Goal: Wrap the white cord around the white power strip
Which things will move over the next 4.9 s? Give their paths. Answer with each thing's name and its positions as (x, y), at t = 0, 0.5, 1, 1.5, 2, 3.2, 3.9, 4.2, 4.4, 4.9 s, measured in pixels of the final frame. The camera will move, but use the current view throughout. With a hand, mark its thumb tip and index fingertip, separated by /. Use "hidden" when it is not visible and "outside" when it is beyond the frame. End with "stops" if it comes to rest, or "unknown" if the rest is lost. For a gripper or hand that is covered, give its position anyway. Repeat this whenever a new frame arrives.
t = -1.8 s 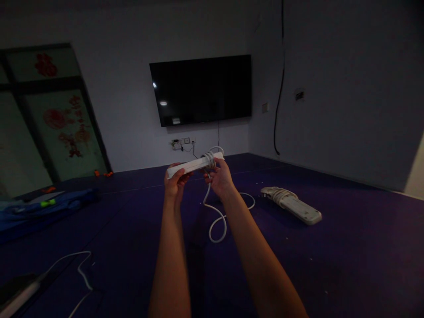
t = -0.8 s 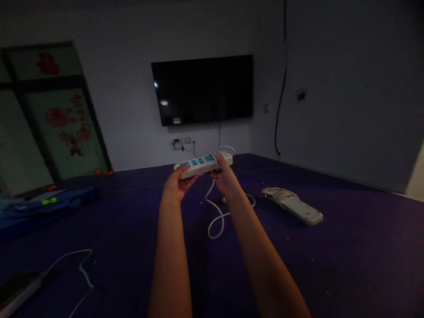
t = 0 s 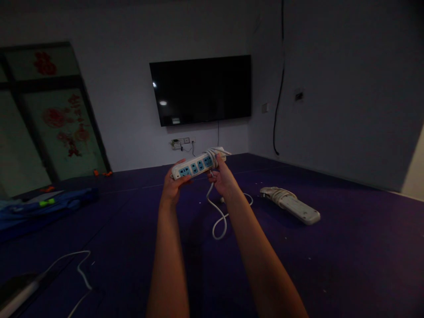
left hand: (191, 176)/(184, 161) (187, 180)/(180, 163) (175, 163)/(181, 167) (179, 166)/(179, 170) (179, 164)/(174, 166) (185, 164)/(182, 166) (192, 171)/(181, 162) (191, 175)/(180, 163) (188, 170)/(180, 163) (179, 163)/(184, 167)
right hand: (216, 155)/(209, 162) (214, 155)/(208, 163) (210, 158)/(209, 163) (207, 160)/(204, 166) (209, 160)/(202, 166) (216, 155)/(209, 164) (223, 155)/(209, 165) (218, 155)/(209, 165) stops

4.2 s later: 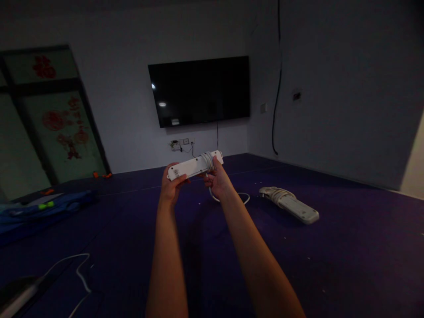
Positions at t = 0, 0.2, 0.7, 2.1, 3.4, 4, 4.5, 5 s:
white power strip with blue sockets and cord: (195, 166) (195, 164) (196, 166) (196, 164) (186, 164) stops
left hand: (188, 177)/(177, 165) (185, 172)/(177, 165) (176, 166)/(181, 169) (182, 172)/(175, 164) (173, 174)/(166, 159) (159, 165)/(174, 170) (169, 169)/(170, 168) (169, 170)/(169, 167)
right hand: (215, 157)/(206, 167) (213, 157)/(205, 165) (211, 156)/(208, 166) (211, 155)/(203, 164) (203, 158)/(192, 167) (202, 158)/(194, 166) (206, 157)/(194, 167) (208, 154)/(194, 168)

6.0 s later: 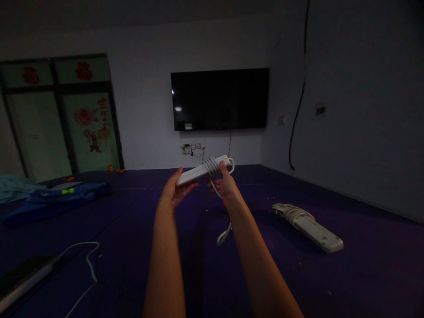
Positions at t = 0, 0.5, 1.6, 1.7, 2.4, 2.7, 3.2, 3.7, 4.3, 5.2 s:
white power strip with blue sockets and cord: (203, 170) (198, 167) (209, 168) (209, 169) (207, 169) (206, 168) (210, 169) (214, 168) (214, 166) (209, 165)
left hand: (182, 168)/(188, 172) (187, 173)/(180, 166) (200, 178)/(189, 162) (197, 171)/(191, 167) (190, 170)/(193, 175) (194, 172)/(193, 173) (203, 180)/(196, 167) (208, 184)/(199, 164) (185, 166)/(203, 171) (193, 170)/(196, 170)
right hand: (221, 163)/(208, 170) (222, 167)/(208, 171) (226, 162)/(217, 171) (224, 162)/(218, 170) (223, 160)/(215, 168) (224, 162)/(216, 168) (239, 160)/(220, 167) (221, 163)/(218, 171) (224, 162)/(220, 169) (224, 161)/(211, 170)

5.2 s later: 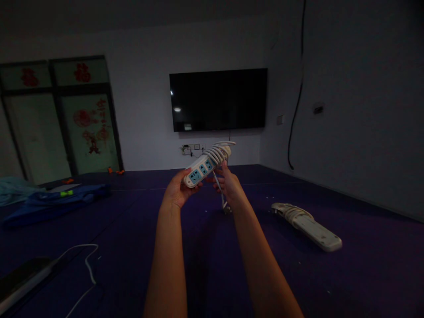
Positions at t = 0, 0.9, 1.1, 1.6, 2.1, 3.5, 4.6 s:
white power strip with blue sockets and cord: (209, 165) (216, 169) (217, 168) (213, 168) (209, 166) (207, 165) (227, 162)
left hand: (192, 170)/(195, 171) (210, 187)/(207, 167) (206, 189)/(206, 167) (201, 188)/(193, 163) (180, 166)/(203, 173) (201, 190)/(197, 163) (202, 168)/(205, 164)
right hand: (223, 162)/(211, 170) (233, 158)/(214, 169) (227, 159)/(216, 171) (221, 163)/(219, 172) (220, 160)/(217, 169) (219, 160)/(210, 174) (235, 156)/(226, 169)

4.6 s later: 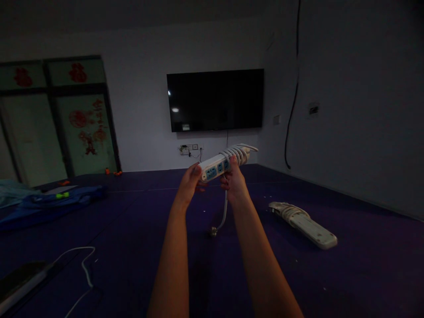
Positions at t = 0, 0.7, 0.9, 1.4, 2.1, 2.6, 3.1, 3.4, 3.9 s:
white power strip with blue sockets and cord: (224, 163) (217, 160) (213, 160) (194, 154) (216, 157) (221, 158) (217, 156) (214, 150) (215, 157)
left hand: (199, 168)/(202, 164) (199, 164)/(204, 165) (198, 164)/(202, 164) (185, 170)/(181, 162) (204, 180)/(199, 158) (206, 171)/(197, 157) (188, 161)/(214, 168) (192, 162)/(204, 164) (216, 177)/(204, 160)
right hand: (232, 156)/(223, 169) (224, 157)/(212, 168) (224, 157)/(209, 171) (219, 157)/(206, 174) (223, 155)/(216, 167) (229, 154)/(225, 168) (227, 153)/(221, 166) (227, 153)/(212, 165) (229, 154)/(212, 168)

